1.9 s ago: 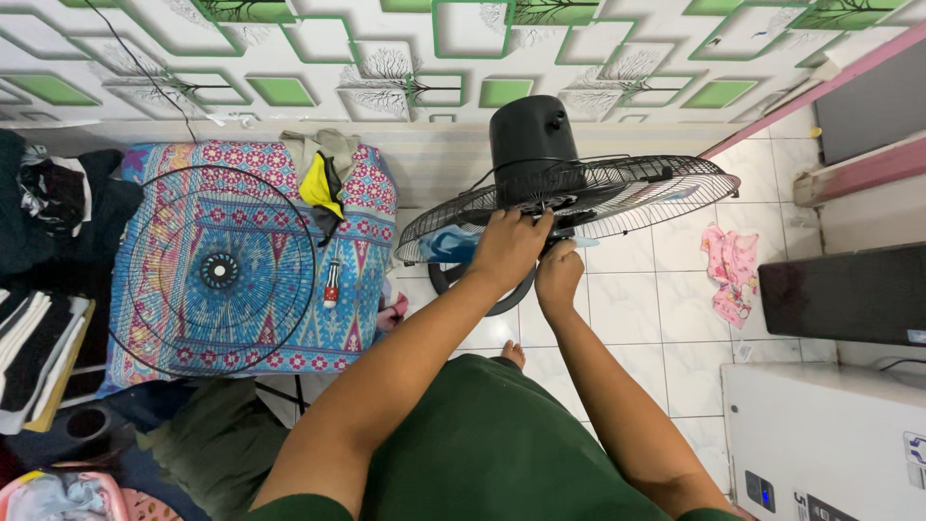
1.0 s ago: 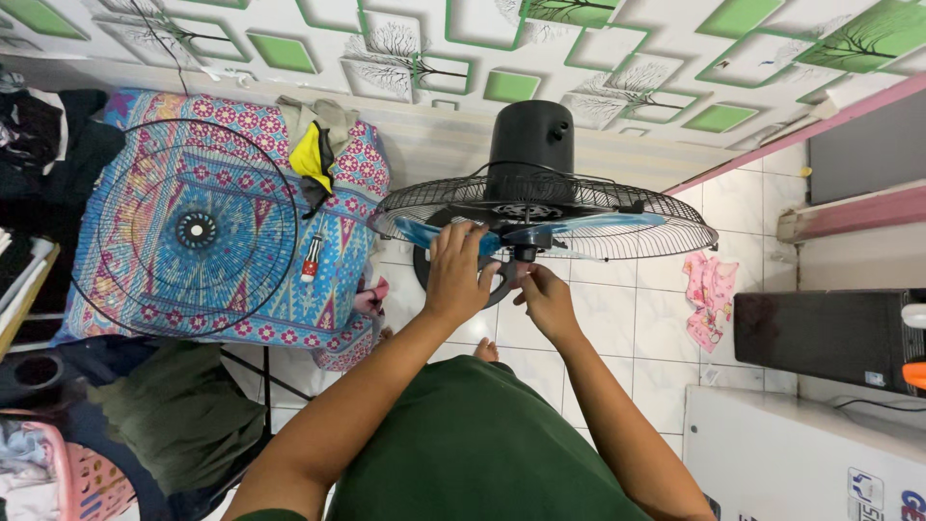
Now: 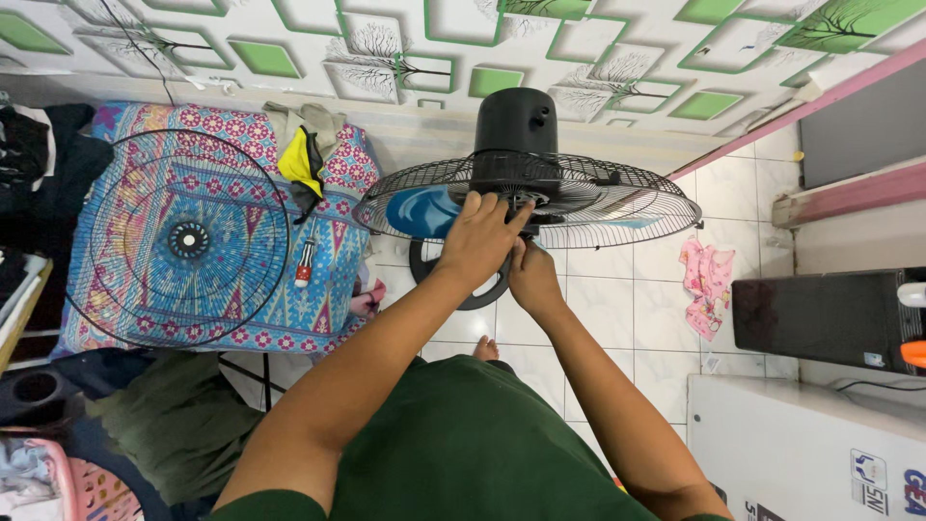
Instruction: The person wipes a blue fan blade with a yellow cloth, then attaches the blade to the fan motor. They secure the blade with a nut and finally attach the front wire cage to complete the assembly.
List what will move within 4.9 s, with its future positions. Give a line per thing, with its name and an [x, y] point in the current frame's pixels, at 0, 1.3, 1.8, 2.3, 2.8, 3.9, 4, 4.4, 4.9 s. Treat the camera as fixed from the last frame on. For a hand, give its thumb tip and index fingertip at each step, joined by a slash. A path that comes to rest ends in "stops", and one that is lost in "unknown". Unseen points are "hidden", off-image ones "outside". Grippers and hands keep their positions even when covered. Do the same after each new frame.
front wire fan cage: [184, 239] [184, 239] [184, 239] [184, 239] [178, 246] [153, 239] [178, 236] [289, 276] [374, 455]
blue fan blade: [506, 219] [512, 223] [527, 214] stops
left hand: [508, 234]/[529, 199] [422, 271]/[402, 253] [374, 309]/[370, 302] [271, 319]/[274, 322] [235, 320]/[242, 315] [226, 363]/[218, 338] [235, 361]/[229, 338] [192, 416]/[263, 333] [229, 460]/[282, 400]
right hand: [516, 238]/[513, 253] [527, 343]/[533, 328] [473, 316]/[475, 301] [405, 321]/[405, 310] [390, 319]/[393, 309] [326, 262]/[325, 240] [335, 276]/[331, 241] [483, 297]/[472, 281] [523, 334]/[513, 307]

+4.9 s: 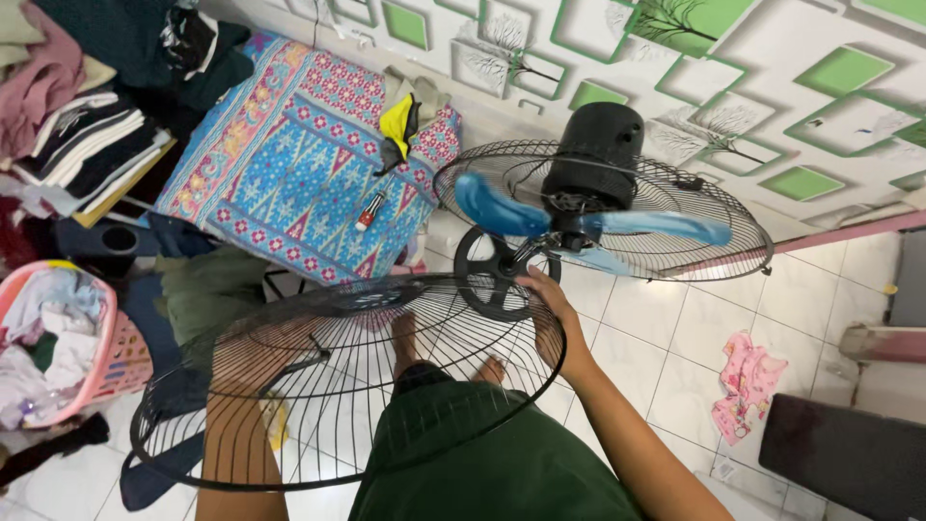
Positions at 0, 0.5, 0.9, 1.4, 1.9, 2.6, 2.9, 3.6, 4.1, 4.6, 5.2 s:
front wire fan cage: [354, 369] [311, 346] [298, 290] [377, 284] [554, 299] [563, 348] [556, 333] [538, 309] [533, 300] stops
left hand: [226, 326]/[289, 301] [141, 379]/[168, 353] [142, 366]/[143, 336] [190, 284]/[218, 297] [374, 234]/[394, 241] [410, 246]/[421, 243] [404, 234]/[411, 221] [401, 204]/[410, 195] stops
right hand: [529, 315]/[530, 285] [453, 257]/[428, 241] [408, 268]/[421, 207] [560, 314]/[554, 278] [715, 375]/[720, 347] [765, 403]/[728, 372] [753, 392]/[725, 356] [741, 380]/[707, 346] [716, 360]/[688, 328] [708, 341]/[682, 323] [711, 341]/[688, 323]

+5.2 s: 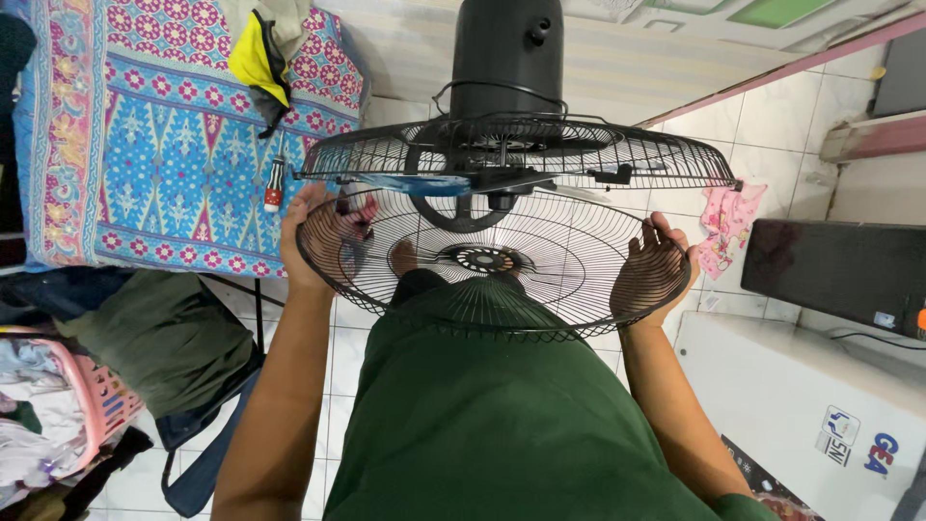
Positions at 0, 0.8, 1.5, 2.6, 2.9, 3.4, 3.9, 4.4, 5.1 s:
left hand: [295, 208]/[312, 191] [305, 206]/[320, 193] [306, 203]/[317, 191] [317, 208]/[326, 186] [321, 202]/[334, 186] [307, 225]/[331, 203] [302, 219]/[323, 194] [280, 244]/[303, 218] [282, 217]/[306, 196]
right hand: [699, 250]/[670, 237] [688, 249]/[664, 236] [681, 244]/[657, 231] [697, 259]/[665, 247] [687, 257]/[656, 245] [691, 267]/[667, 251] [685, 259]/[665, 240] [685, 263]/[662, 245] [705, 268]/[674, 252]

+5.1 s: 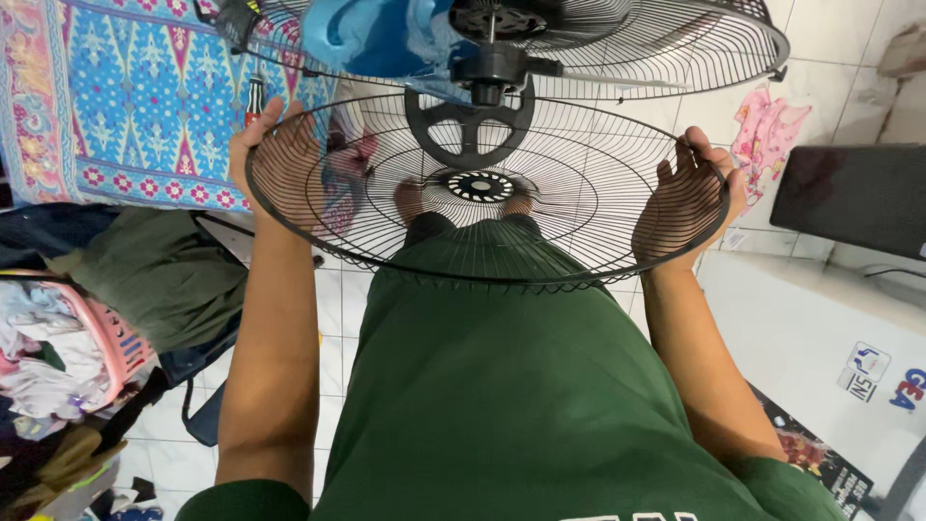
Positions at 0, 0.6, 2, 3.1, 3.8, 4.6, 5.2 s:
front wire fan cage: [483, 191] [475, 200] [473, 150] [514, 104] [513, 92] [506, 74] [508, 76]
black standing fan: [506, 14] [506, 14] [506, 14] [506, 14] [506, 14] outside outside
left hand: [249, 129]/[276, 104] [221, 123]/[256, 99] [192, 61]/[237, 56] [203, 43]/[284, 36] [209, 26]/[284, 34] [201, 25]/[268, 7] [498, 118]/outside
right hand: [745, 174]/[708, 156] [752, 190]/[712, 163] [720, 133]/[684, 128] [746, 93]/[737, 77] [621, 152]/[769, 78] [634, 129]/[771, 47] [625, 134]/[770, 43]

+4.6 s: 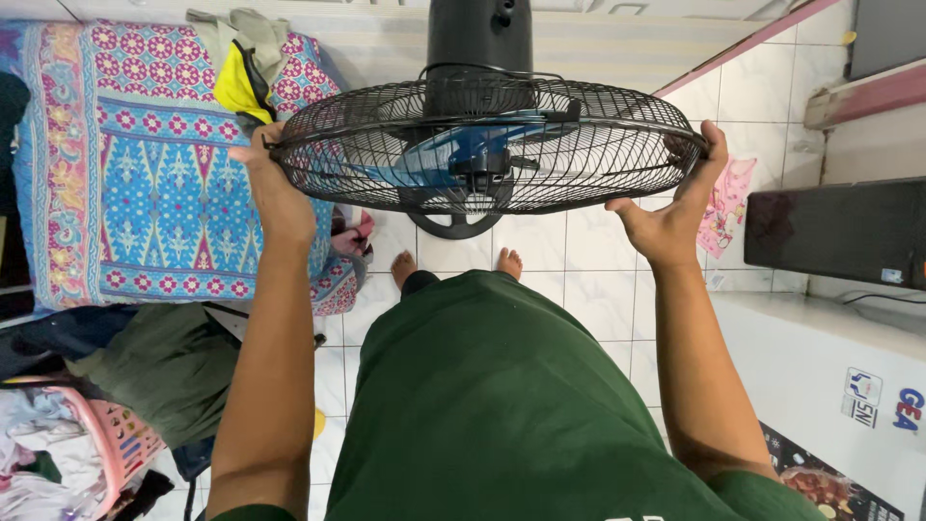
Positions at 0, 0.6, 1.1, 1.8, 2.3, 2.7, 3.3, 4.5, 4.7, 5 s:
front wire fan cage: [485, 166] [489, 166] [497, 162] [502, 170] [521, 176] [527, 173] [498, 176] [488, 176] [480, 177] [473, 186]
black standing fan: [480, 75] [481, 68] [503, 65] [559, 48] [616, 44] [682, 45] [598, 57] [576, 41] [543, 48] [519, 54]
left hand: [237, 147]/[290, 126] [474, 208]/[478, 47] [471, 192]/[470, 62] [531, 205]/[588, 61] [541, 208]/[598, 74] [532, 210]/[567, 82] [528, 207]/[552, 88] [529, 189]/[547, 78] [536, 190]/[547, 83] [527, 201]/[540, 89]
right hand: [600, 203]/[706, 132] [593, 208]/[704, 130] [597, 203]/[698, 128] [593, 211]/[686, 135] [601, 211]/[693, 127] [599, 203]/[698, 137] [556, 214]/[583, 173] [616, 186]/[583, 170] [598, 179]/[577, 173] [608, 178]/[583, 183]

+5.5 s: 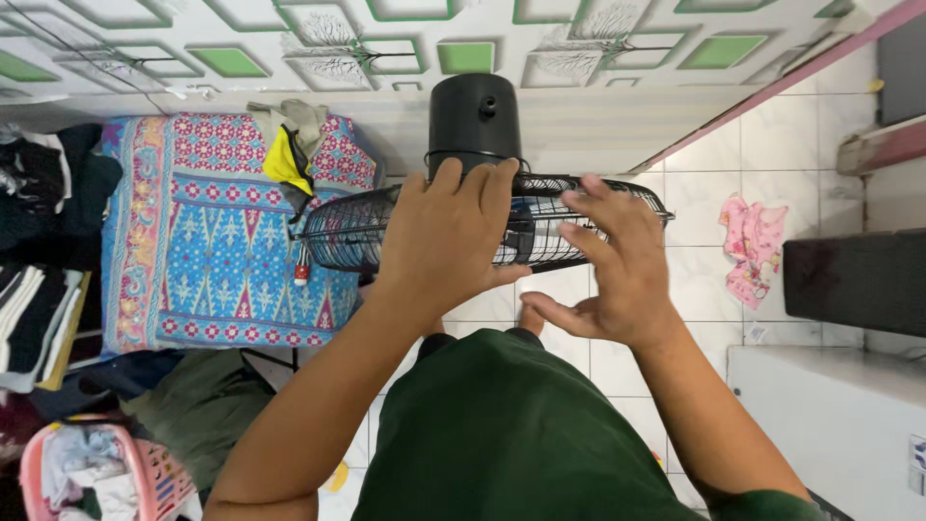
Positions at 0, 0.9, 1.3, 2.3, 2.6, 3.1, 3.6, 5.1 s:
front wire fan cage: [503, 243] [434, 251] [442, 267] [430, 265] [422, 268] [479, 245] [474, 247] [500, 250]
black standing fan: [475, 149] [445, 156] [428, 173] [412, 180] [403, 185] [456, 153] [453, 153] [480, 156]
left hand: [521, 278]/[507, 162] [511, 276]/[503, 191] [387, 289]/[264, 219] [372, 281]/[308, 229] [345, 278]/[301, 223] [361, 245]/[386, 230] [352, 245]/[357, 229] [309, 224]/[363, 212]
right hand: [524, 285]/[568, 222] [500, 240]/[534, 220] [518, 229]/[552, 221] [498, 264]/[529, 211] [491, 265]/[525, 220] [486, 271]/[535, 218] [481, 270]/[532, 223] [715, 205]/[661, 194]

